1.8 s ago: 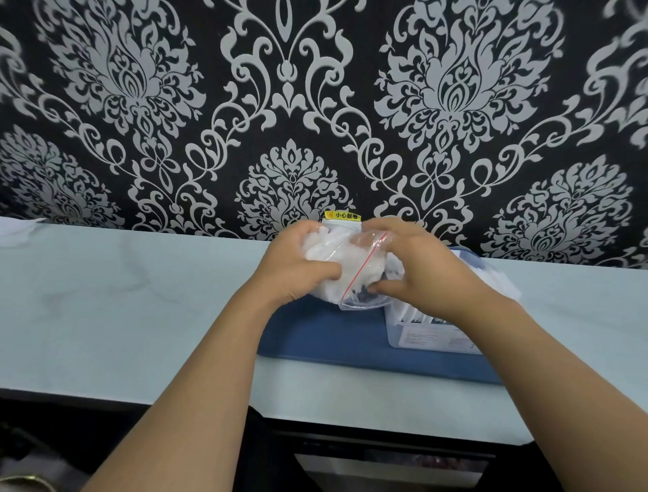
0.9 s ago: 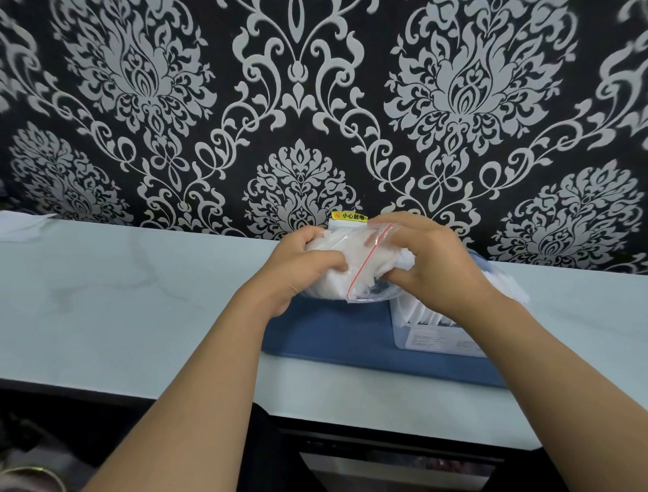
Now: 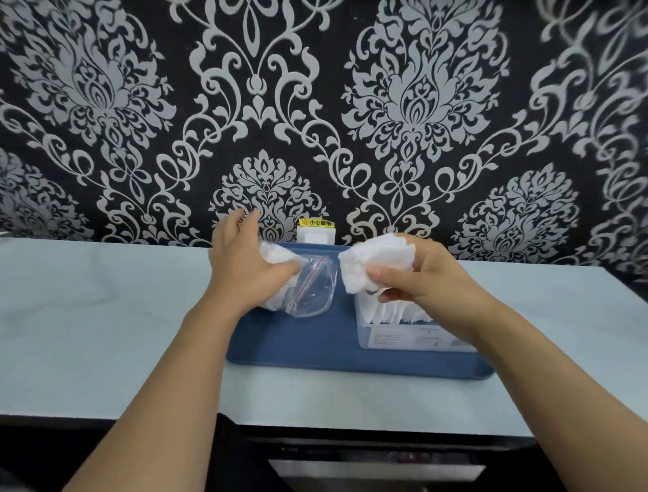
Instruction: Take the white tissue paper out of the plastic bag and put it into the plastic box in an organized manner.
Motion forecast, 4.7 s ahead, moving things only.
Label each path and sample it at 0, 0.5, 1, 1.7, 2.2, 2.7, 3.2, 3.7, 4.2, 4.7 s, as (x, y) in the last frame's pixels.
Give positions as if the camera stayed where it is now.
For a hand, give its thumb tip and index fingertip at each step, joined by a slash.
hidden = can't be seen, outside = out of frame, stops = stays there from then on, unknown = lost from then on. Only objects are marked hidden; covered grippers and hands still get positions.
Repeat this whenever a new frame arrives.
small stack of white tissues: (375, 262) (387, 254) (390, 255) (387, 260) (384, 258) (381, 256) (383, 253) (428, 232) (371, 264) (390, 300)
left hand: (298, 258)/(263, 211) (368, 240)/(379, 241) (371, 234)/(391, 241) (408, 251)/(395, 236) (407, 234)/(391, 240) (410, 265)/(393, 244) (407, 270)/(370, 226) (366, 296)/(366, 292) (366, 308)/(373, 307) (367, 309)/(387, 323)
right hand: (370, 272)/(362, 255) (410, 243)/(410, 249) (407, 244)/(407, 252) (407, 209)/(385, 223) (400, 212)/(391, 194) (388, 228)/(370, 223) (381, 261)/(367, 252) (427, 223)/(412, 218) (362, 262)/(363, 266) (386, 300)/(399, 291)

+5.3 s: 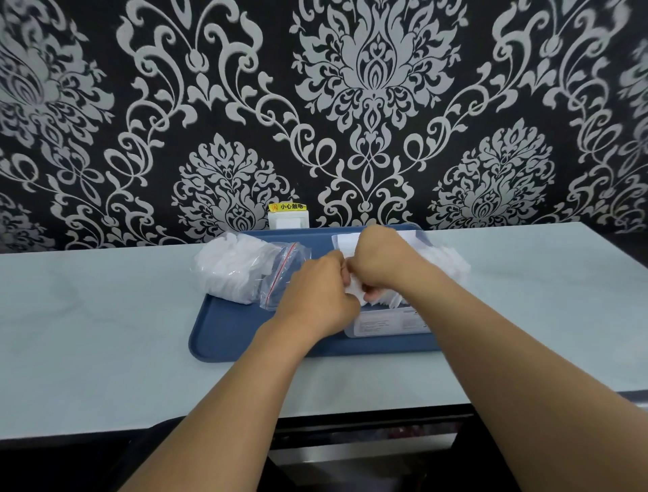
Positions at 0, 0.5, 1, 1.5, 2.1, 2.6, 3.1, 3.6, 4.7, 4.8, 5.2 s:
clear zip bag of tissues: (248, 270) (248, 270) (248, 270) (248, 270) (248, 270) (248, 270) (239, 276) (227, 264) (253, 278) (256, 279) (265, 285)
small stack of white tissues: (356, 286) (359, 275) (360, 270) (361, 275) hidden hidden hidden hidden hidden hidden hidden
left hand: (346, 292)/(345, 284) (367, 302)/(344, 241) (338, 283)/(345, 240) (332, 287)/(337, 249) (334, 285)/(333, 245) (318, 246)/(309, 206) (252, 293)/(240, 257) (239, 295)/(255, 236) (242, 294)/(261, 246) (245, 295)/(264, 246) (251, 302)/(274, 253)
right hand: (357, 268)/(365, 270) (384, 255)/(374, 268) (370, 260)/(354, 239) (355, 292)/(355, 270) (374, 292)/(362, 301) (339, 256)/(320, 267) (294, 273)/(274, 269) (283, 262)/(280, 240) (281, 289)/(264, 242) (281, 288)/(267, 243) (289, 290)/(278, 261)

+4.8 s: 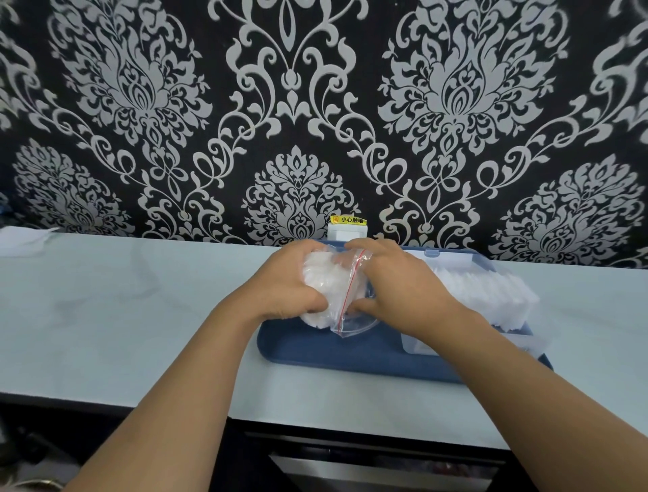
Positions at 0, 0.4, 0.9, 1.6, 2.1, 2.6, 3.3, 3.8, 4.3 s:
clear zip bag of tissues: (334, 290) (340, 297) (322, 292) stops
thick stack of white tissues: hidden (357, 296) (381, 274) (449, 250) (443, 249) (468, 251) (460, 257) (474, 260) (487, 265)
left hand: (316, 303)/(334, 258) (321, 310)/(343, 265) (307, 303)/(305, 263) (428, 220)/(446, 219) (438, 246)/(454, 224) (471, 214)/(465, 217) (503, 218)/(479, 244) (474, 229)/(478, 230) (513, 244)/(487, 235)
right hand: (348, 301)/(338, 255) (354, 304)/(345, 274) (376, 285)/(384, 260) (430, 247)/(426, 226) (457, 243)/(440, 227) (504, 209)/(453, 241) (504, 212)/(465, 264) (482, 230)/(457, 244) (537, 207)/(482, 247)

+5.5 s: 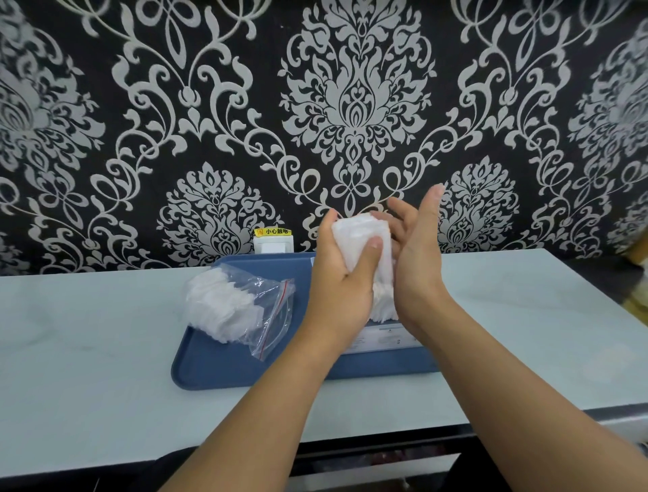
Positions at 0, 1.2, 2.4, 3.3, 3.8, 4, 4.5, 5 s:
thick stack of white tissues: (362, 250) (355, 244) (353, 247) (347, 246) (348, 251) (347, 256) (350, 253) (353, 255)
left hand: (376, 239)/(336, 205) (378, 260)/(356, 212) (354, 228)/(364, 224) (334, 218)/(351, 222) (337, 227)/(360, 231) (338, 231)/(353, 231) (341, 234)/(355, 235) (330, 219)/(366, 230)
right hand: (431, 187)/(381, 198) (372, 202)/(328, 224) (351, 278)/(355, 202) (338, 281)/(344, 237) (340, 281)/(339, 241) (341, 285)/(334, 253) (344, 280)/(361, 201) (343, 278)/(340, 223)

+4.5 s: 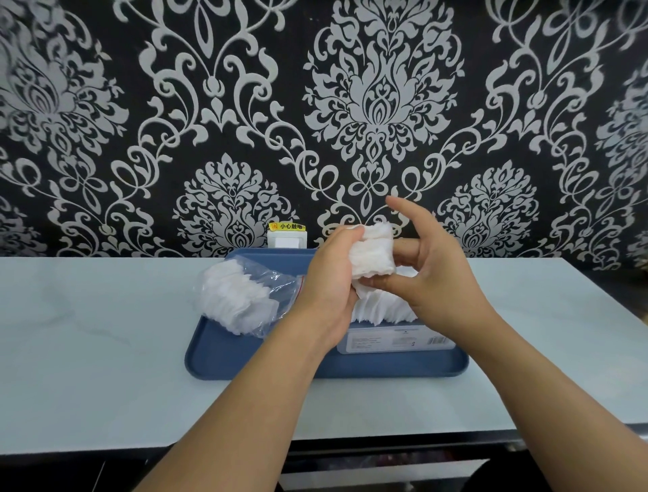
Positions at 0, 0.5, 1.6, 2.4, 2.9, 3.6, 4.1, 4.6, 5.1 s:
clear zip bag of tissues: (246, 297) (246, 297) (246, 297) (246, 297) (246, 297) (246, 297) (246, 297) (251, 295) (263, 310)
thick stack of white tissues: (371, 252) (374, 253) (381, 244) (418, 284) (429, 304) (418, 300) (421, 307) (424, 316) (424, 316)
left hand: (362, 232)/(377, 234) (352, 216)/(388, 229) (389, 267)/(393, 228) (417, 291)/(406, 246) (396, 309)/(373, 331) (386, 305)/(376, 317) (312, 242)/(319, 226) (205, 274)/(215, 288) (233, 287)/(247, 288)
right hand: (364, 278)/(385, 199) (362, 276)/(362, 220) (375, 283)/(391, 207) (417, 286)/(416, 281) (428, 294)/(464, 294) (399, 313)/(442, 258) (359, 276)/(349, 282) (295, 316)/(278, 301) (300, 313)/(259, 301)

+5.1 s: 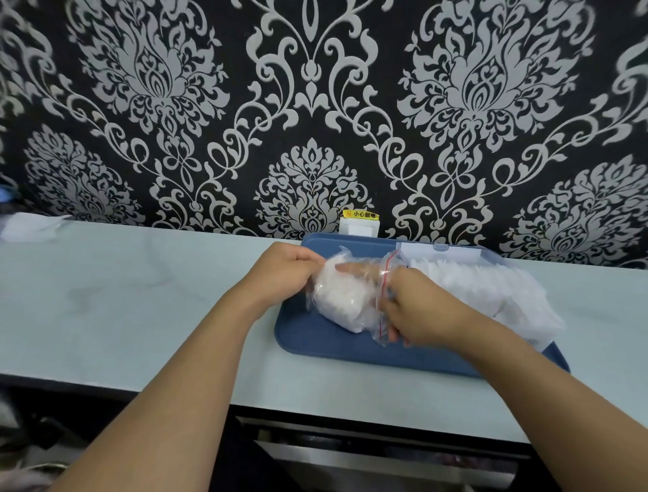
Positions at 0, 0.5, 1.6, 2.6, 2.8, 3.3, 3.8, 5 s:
clear zip bag of tissues: (351, 294) (354, 301) (370, 284) (354, 269) stops
bundle of white tissues: hidden (350, 314) (382, 294) (453, 239) (466, 239) (466, 250) (451, 241) (467, 258)
left hand: (317, 269)/(331, 271) (328, 307)/(346, 269) (354, 280)/(380, 261) (466, 231)/(450, 216) (492, 246)/(462, 214) (478, 258)/(477, 228) (457, 264)/(443, 192) (476, 233)/(463, 220)
right hand: (386, 301)/(346, 284) (354, 329)/(350, 315) (379, 300)/(374, 289) (473, 258)/(465, 201) (511, 189)/(460, 200) (500, 212)/(475, 174) (496, 206)/(445, 197) (496, 206)/(449, 232)

